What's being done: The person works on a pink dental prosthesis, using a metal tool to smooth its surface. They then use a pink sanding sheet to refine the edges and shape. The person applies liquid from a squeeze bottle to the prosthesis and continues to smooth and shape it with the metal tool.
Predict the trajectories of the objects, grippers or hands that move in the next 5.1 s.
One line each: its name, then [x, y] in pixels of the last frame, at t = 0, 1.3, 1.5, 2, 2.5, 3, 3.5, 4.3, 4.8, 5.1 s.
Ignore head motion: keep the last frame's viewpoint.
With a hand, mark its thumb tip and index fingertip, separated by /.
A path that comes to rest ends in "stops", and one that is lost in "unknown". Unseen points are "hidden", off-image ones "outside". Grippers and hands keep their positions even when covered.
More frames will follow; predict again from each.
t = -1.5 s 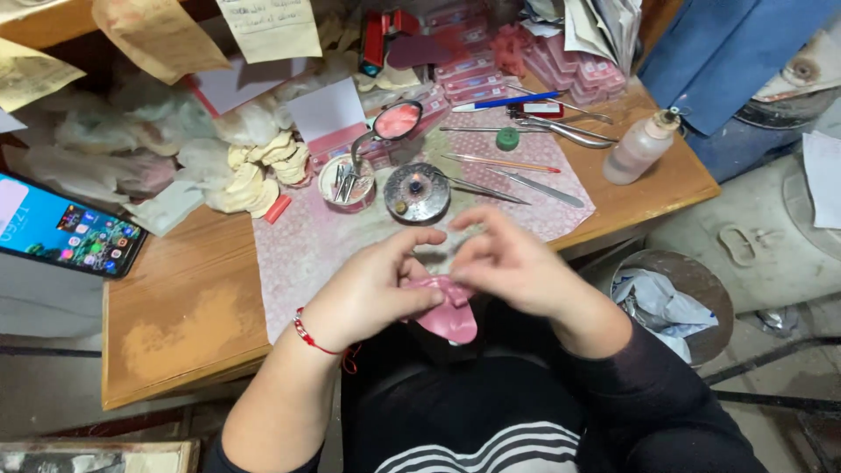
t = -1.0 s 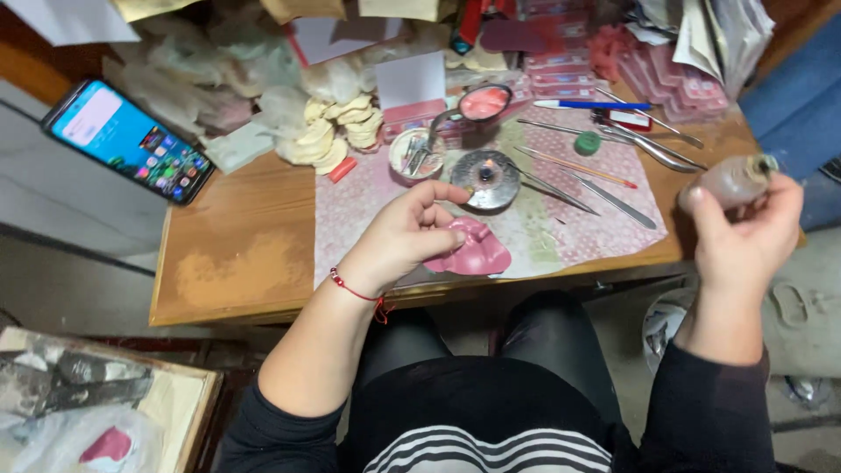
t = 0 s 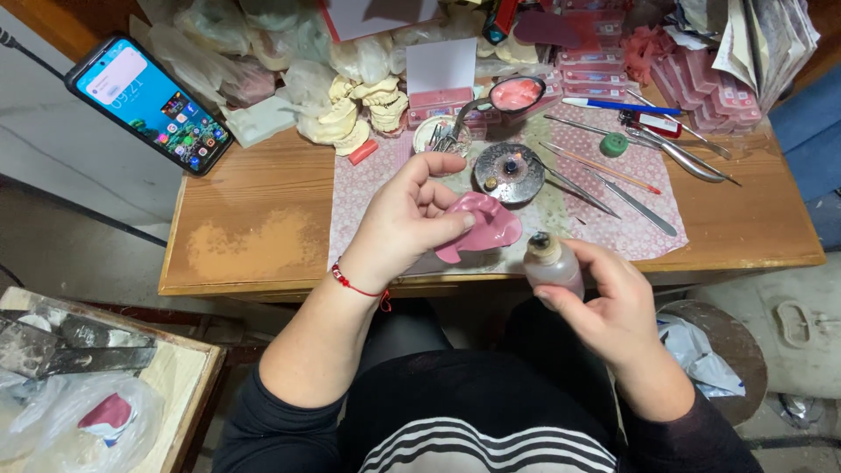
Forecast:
pink wax dental prosthesis: [482, 226] [513, 257] [514, 263] [505, 274] [511, 238] [505, 246] [521, 256] [508, 264] [459, 237] [468, 235]
translucent squeeze bottle with nozzle: [552, 267] [742, 196] stops
flat-handled metal scalpel: [640, 206] [640, 206] [640, 206] [640, 206] [640, 206] [640, 206] [640, 206] [640, 206] [640, 206] [627, 194]
left hand: [469, 222]/[461, 167] [506, 260]/[497, 189] [516, 277]/[512, 203] [499, 271]/[499, 206] [529, 287]/[531, 273] [506, 292]/[510, 282] [498, 289]/[500, 241] [500, 263]/[498, 252] [472, 260]/[441, 210] [477, 265]/[454, 209]
right hand: [540, 287]/[559, 245] [535, 271]/[544, 223] [509, 276]/[515, 260] [513, 289]/[514, 266] [536, 249]/[540, 212] [576, 278]/[556, 207] [531, 284]/[540, 267] [526, 259]/[536, 230] [600, 222]/[606, 204] [654, 228]/[657, 224]

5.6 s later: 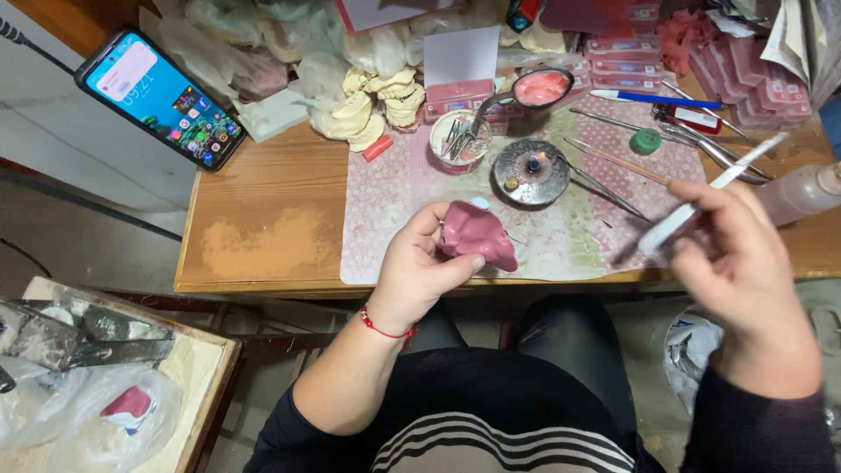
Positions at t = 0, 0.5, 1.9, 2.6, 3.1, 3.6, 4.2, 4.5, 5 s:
pink wax dental prosthesis: [477, 235] [479, 224] [479, 225] [483, 237] [473, 234] [471, 230] [497, 212] stops
translucent squeeze bottle with nozzle: [798, 194] [798, 194] [798, 194] [798, 194] [798, 194] [799, 196] [554, 261] [544, 259] [527, 259]
flat-handled metal scalpel: [710, 194] [535, 240] [475, 219] [507, 231] [579, 245] outside [633, 291] [596, 302] [567, 299]
left hand: [484, 260]/[470, 225] [483, 250]/[478, 207] [488, 256]/[488, 206] [488, 244]/[486, 209] [479, 242]/[476, 210] [455, 210]/[461, 211] [478, 225]/[469, 200] [472, 230]/[464, 201] [473, 233]/[459, 208]
right hand: [687, 245]/[676, 188] [517, 262]/[525, 252] [489, 248]/[504, 257] [512, 259]/[525, 260] [558, 267]/[570, 272] [775, 210]/outside [536, 295]/[594, 278] [527, 290]/[583, 280] [514, 286]/[566, 279]

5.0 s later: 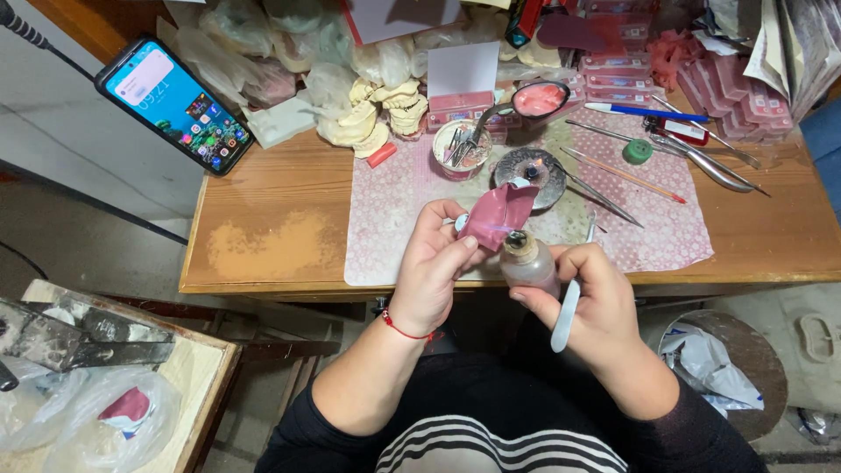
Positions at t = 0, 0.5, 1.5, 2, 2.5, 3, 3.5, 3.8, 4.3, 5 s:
pink wax dental prosthesis: [498, 217] [502, 233] [477, 216] [478, 214] [477, 216] [479, 220] [481, 223] [482, 224] [486, 228] [494, 255]
translucent squeeze bottle with nozzle: [528, 263] [733, 214] [756, 202] stops
flat-handled metal scalpel: [574, 289] [762, 250] [521, 264] [517, 269] [514, 265] [521, 272] [533, 273] [541, 272] [545, 274] [605, 257]
left hand: [476, 238]/[462, 213] [472, 236]/[466, 216] [460, 224]/[461, 204] [461, 224]/[465, 201] [461, 228]/[464, 203] [463, 229]/[465, 206] [464, 230]/[469, 209] [465, 229]/[470, 206] [467, 232]/[475, 210] [476, 243]/[486, 229]
right hand: [515, 289]/[566, 283] [701, 227]/[768, 233] [484, 241]/[485, 238] [473, 239]/[485, 247] [472, 238]/[487, 251] [478, 245]/[493, 258] [489, 253]/[502, 261] [494, 256]/[506, 260] [504, 261]/[511, 263] [559, 223]/[538, 218]

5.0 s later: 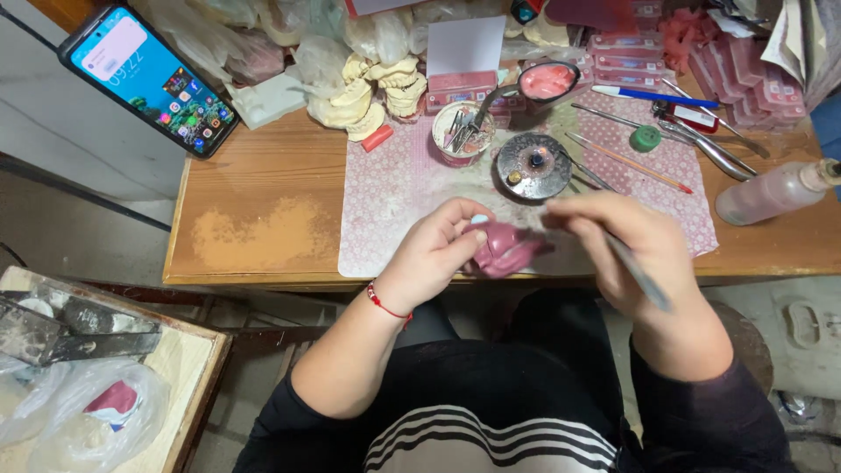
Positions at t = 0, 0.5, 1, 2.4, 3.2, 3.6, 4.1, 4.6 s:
pink wax dental prosthesis: [501, 248] [507, 283] [513, 281] [520, 318] [531, 261] [526, 262] [537, 252] [544, 249]
flat-handled metal scalpel: [623, 255] [557, 275] [566, 289] [584, 306] [610, 270] [602, 265] [597, 269] [593, 269]
left hand: [482, 236]/[492, 221] [497, 270]/[509, 255] [504, 295]/[514, 240] [516, 288]/[529, 275] [521, 266]/[518, 228] [506, 262]/[513, 225] [535, 259]/[515, 266] [540, 257]/[522, 259]
right hand: [574, 219]/[551, 212] [507, 281]/[531, 265] [517, 275]/[553, 278] [578, 255]/[568, 250] [545, 259]/[596, 253] [533, 253]/[582, 250] [539, 247]/[586, 251] [540, 246]/[585, 248]

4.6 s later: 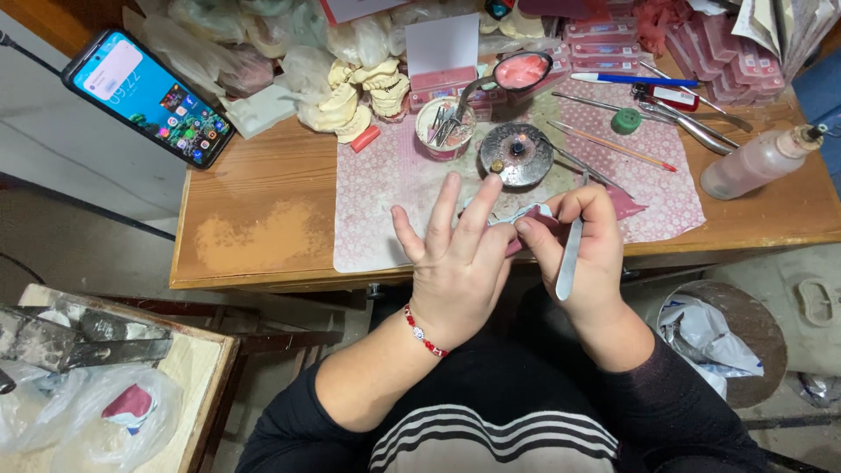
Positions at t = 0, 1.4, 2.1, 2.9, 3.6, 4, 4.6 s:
pink wax dental prosthesis: [524, 226] [524, 242] [532, 255] [488, 198] [483, 197] [476, 217] [478, 223]
translucent squeeze bottle with nozzle: [757, 163] [757, 163] [757, 163] [623, 219] [554, 247] [761, 172] [757, 161]
flat-handled metal scalpel: [573, 242] [573, 235] [568, 238] [654, 263] [599, 274] [784, 209] [624, 278]
left hand: [520, 234]/[504, 237] [520, 293]/[513, 249] [534, 286]/[545, 236] [484, 198]/[495, 178] [485, 199]/[490, 163] [487, 228]/[479, 195] [491, 232]/[480, 191]
right hand: [522, 224]/[564, 222] [524, 218]/[563, 214] [517, 241]/[554, 216] [605, 247]/[658, 226] [536, 274]/[588, 262] [723, 188]/[791, 190] [567, 260]/[558, 236]

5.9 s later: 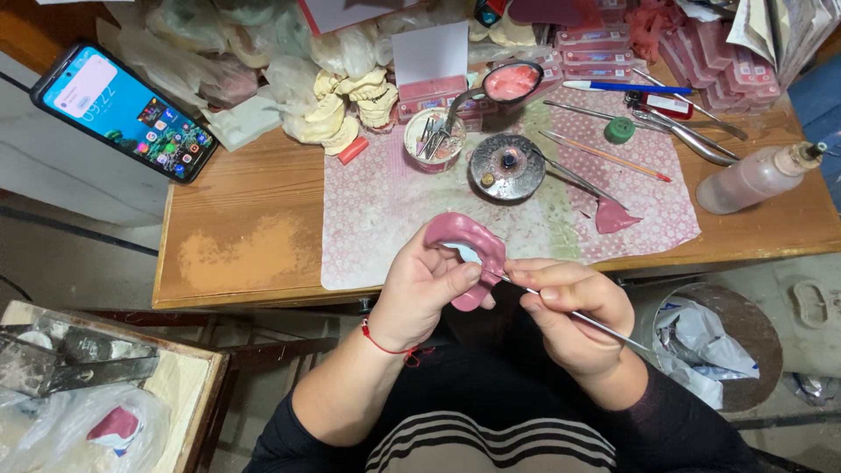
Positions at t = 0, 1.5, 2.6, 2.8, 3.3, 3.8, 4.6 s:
pink wax dental prosthesis: [468, 258] [463, 245] [462, 256] [462, 262] [458, 266] [486, 251] [484, 281]
flat-handled metal scalpel: [582, 317] [550, 330] [571, 321] [575, 320] [598, 307] [565, 281] [546, 292]
left hand: [485, 267]/[480, 236] [482, 260]/[461, 210] [479, 269]/[466, 232] [480, 274]/[469, 239] [472, 280]/[467, 248] [500, 277]/[483, 216] [494, 287]/[479, 287]
right hand: [518, 302]/[539, 302] [495, 296]/[515, 304] [508, 301]/[526, 305] [515, 304]/[534, 307] [549, 301]/[571, 300] [500, 263]/[545, 254] [503, 291]/[529, 268]

